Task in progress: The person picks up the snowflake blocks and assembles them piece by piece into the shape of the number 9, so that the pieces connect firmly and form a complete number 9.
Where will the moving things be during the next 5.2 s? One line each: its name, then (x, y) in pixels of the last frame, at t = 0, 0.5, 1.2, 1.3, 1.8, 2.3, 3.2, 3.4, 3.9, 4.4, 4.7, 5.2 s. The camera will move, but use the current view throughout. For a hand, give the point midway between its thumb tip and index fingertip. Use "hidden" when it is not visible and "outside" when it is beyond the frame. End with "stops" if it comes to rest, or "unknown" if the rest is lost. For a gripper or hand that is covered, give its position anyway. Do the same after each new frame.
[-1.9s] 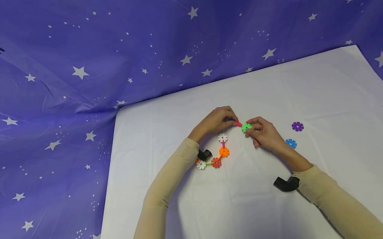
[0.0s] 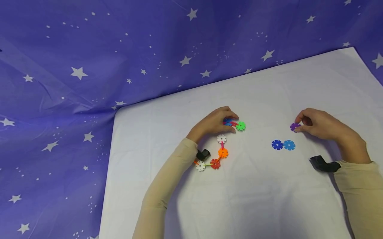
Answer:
purple snowflake block: (295, 127) (258, 125) (248, 126) (247, 126) (247, 124) (245, 125) stops
dark blue snowflake block: (277, 145) (277, 145) (277, 145) (277, 145) (277, 145) (277, 145) (263, 129) (254, 127) (251, 127) stops
left hand: (237, 125) (242, 127) (241, 127) (241, 127) (242, 127) (238, 124) (244, 122) (246, 123) (244, 125) (245, 123) (239, 124) (239, 124)
right hand: (297, 127) (259, 127) (246, 128) (246, 127) (245, 125) (266, 131) (263, 128) (256, 125) (253, 125) stops

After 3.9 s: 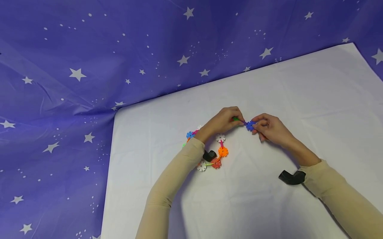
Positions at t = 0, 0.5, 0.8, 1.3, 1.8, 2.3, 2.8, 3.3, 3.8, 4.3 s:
light blue snowflake block: (289, 143) (289, 143) (289, 143) (289, 143) (289, 143) (282, 136) (274, 134) (258, 127) (256, 126) (254, 126)
left hand: (243, 123) (244, 122) (238, 122) (238, 122) (246, 123) (253, 127) stops
right hand: (252, 124) (250, 124) (249, 124) (251, 123) (287, 139) (283, 138) (273, 133) (259, 127) (256, 127) (255, 128)

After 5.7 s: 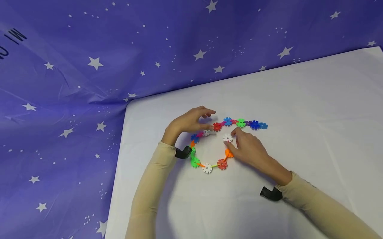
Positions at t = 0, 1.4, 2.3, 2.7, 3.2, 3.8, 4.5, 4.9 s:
green snowflake block: (241, 123) (254, 139) (250, 154) (246, 166) (236, 174) (237, 174) (236, 173) (233, 174)
purple snowflake block: (248, 123) (260, 144) (251, 161) (244, 174) (232, 180) (233, 180) (232, 180) (229, 180)
dark blue snowflake block: (255, 125) (264, 150) (254, 169) (243, 181) (227, 186) (229, 187) (228, 186) (225, 187)
light blue snowflake block: (263, 126) (270, 157) (256, 179) (243, 191) (223, 194) (226, 195) (225, 195) (222, 195)
left hand: (213, 122) (202, 139) (224, 151) (214, 140) (228, 146) (230, 145) stops
right hand: (231, 139) (259, 137) (247, 140) (248, 157) (241, 141) (238, 142) (236, 141) (235, 141)

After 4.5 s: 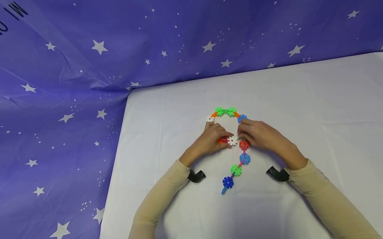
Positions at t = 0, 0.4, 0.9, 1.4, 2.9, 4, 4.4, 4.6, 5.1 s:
left hand: (232, 143) (234, 143) (234, 143) (223, 179) (240, 163) (239, 157) (238, 155) (234, 152) (234, 139)
right hand: (239, 137) (238, 138) (237, 136) (240, 122) (240, 125) (243, 129) (242, 134) stops

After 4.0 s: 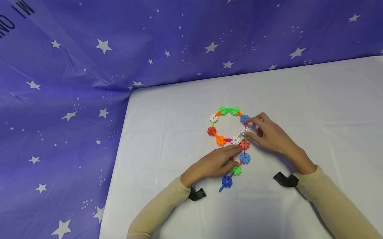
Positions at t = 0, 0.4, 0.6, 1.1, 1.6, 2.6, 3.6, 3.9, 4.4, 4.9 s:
multicolored snowflake block chain: (236, 140) (235, 140) (235, 140) (236, 138) (237, 135) stops
green snowflake block: (237, 171) (237, 170) (236, 169) (241, 167) (246, 163) (245, 163) (240, 161) (241, 160) stops
purple snowflake block: (232, 176) (232, 175) (232, 175) (237, 174) (243, 170) (242, 170) (236, 167) stops
dark blue snowflake block: (227, 181) (227, 181) (227, 181) (233, 180) (239, 176) (239, 177) (233, 173) stops
light blue snowflake block: (221, 189) (222, 188) (222, 188) (228, 188) (236, 184) (236, 185) (230, 182) (230, 182) (232, 182) (228, 179)
left hand: (240, 157) (239, 155) (236, 152) (235, 139) (237, 136) (208, 127) (212, 122) (211, 139) (238, 183) (234, 183)
right hand: (244, 129) (243, 134) (242, 134) (241, 132) (243, 129) (245, 129) (247, 114) stops

